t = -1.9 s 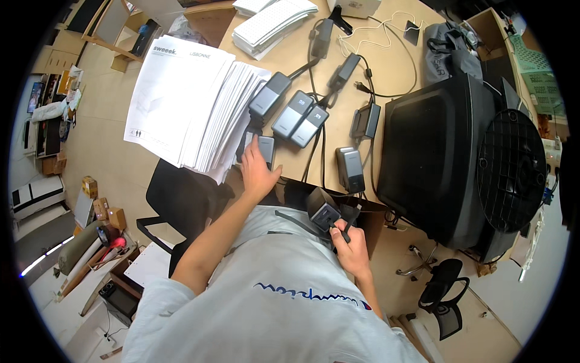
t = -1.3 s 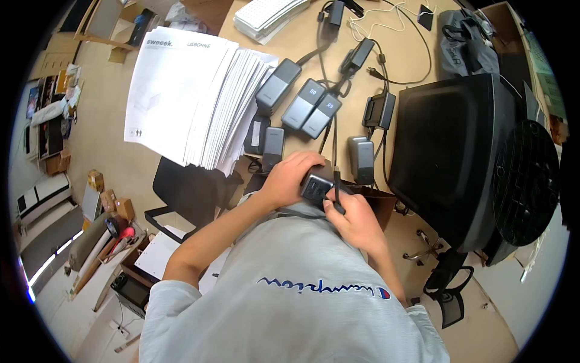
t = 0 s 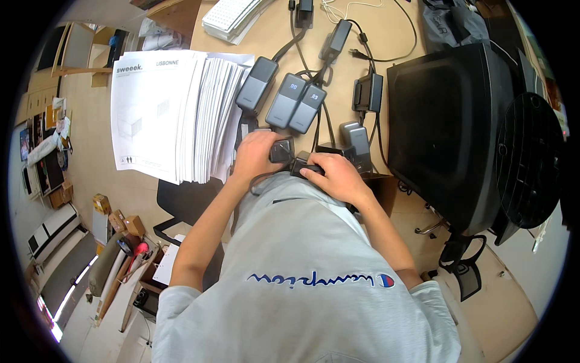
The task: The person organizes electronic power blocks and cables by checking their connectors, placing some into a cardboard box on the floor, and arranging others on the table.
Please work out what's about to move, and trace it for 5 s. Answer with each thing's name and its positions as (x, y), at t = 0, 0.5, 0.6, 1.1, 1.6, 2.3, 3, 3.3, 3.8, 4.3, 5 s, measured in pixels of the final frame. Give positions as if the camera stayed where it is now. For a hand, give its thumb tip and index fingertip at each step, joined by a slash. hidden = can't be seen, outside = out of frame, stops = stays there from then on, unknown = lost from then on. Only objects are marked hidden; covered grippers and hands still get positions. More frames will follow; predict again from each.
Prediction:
black power block with strap: (281, 151) (257, 129) (266, 126) hidden hidden hidden hidden hidden hidden hidden hidden
left hand: (284, 159)/(282, 138) (273, 140)/(252, 119) (282, 139)/(262, 113) (316, 121)/(303, 93) (306, 133)/(301, 110) (316, 115)/(311, 95) (308, 62)/(331, 42) (308, 63)/(328, 45) (309, 64)/(316, 45) (277, 165)/(256, 150) (276, 158)/(267, 150)
right hand: (306, 173)/(314, 169) (314, 168)/(316, 148) (314, 156)/(317, 119) (323, 97)/(317, 97) (319, 97)/(326, 87) (353, 53)/(341, 53) (319, 62)/(309, 63) (319, 62)/(306, 64) (347, 83)/(343, 82) (290, 166)/(293, 154) (275, 169)/(279, 160)

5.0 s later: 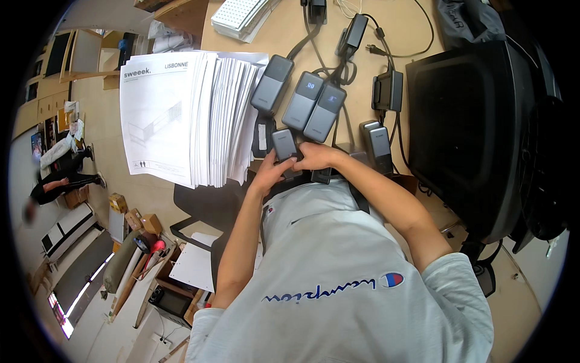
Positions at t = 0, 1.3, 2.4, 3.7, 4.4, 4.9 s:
small black adapter cube: (321, 175) (321, 175) (321, 175) (351, 164) stops
gray power bank: (285, 147) (308, 107) (326, 111) (334, 115) stops
gray power bank: hidden hidden (294, 99) (307, 102) stops
gray and black power bank stack: (377, 145) (377, 145) (377, 145) (372, 143) (370, 147) (361, 154)
left hand: (295, 160)/(285, 151) (304, 126)/(295, 95) (308, 101)/(286, 72) (346, 172)/(358, 142) (381, 126)/(363, 125) (372, 132)/(358, 124)
right hand: (293, 171)/(298, 161) (310, 141)/(316, 108) (322, 128)/(336, 122) (366, 163)/(388, 144) (366, 161)/(383, 146) (358, 171)/(378, 152)

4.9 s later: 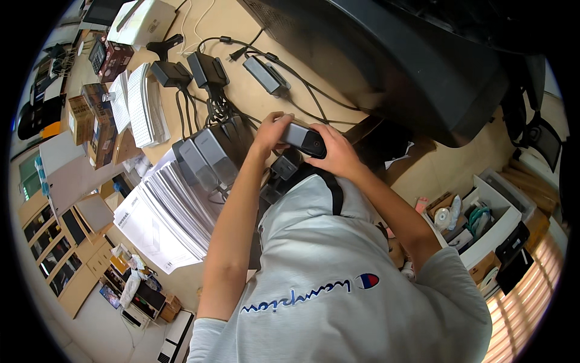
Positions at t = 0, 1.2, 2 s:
gray and black power bank stack: (304, 140) (329, 139) (351, 121)
left hand: (292, 116)/(285, 116) (294, 111)/(302, 118) (339, 125)/(346, 123)
right hand: (311, 157)/(313, 127) (333, 164)/(345, 138) (354, 141)/(368, 119)

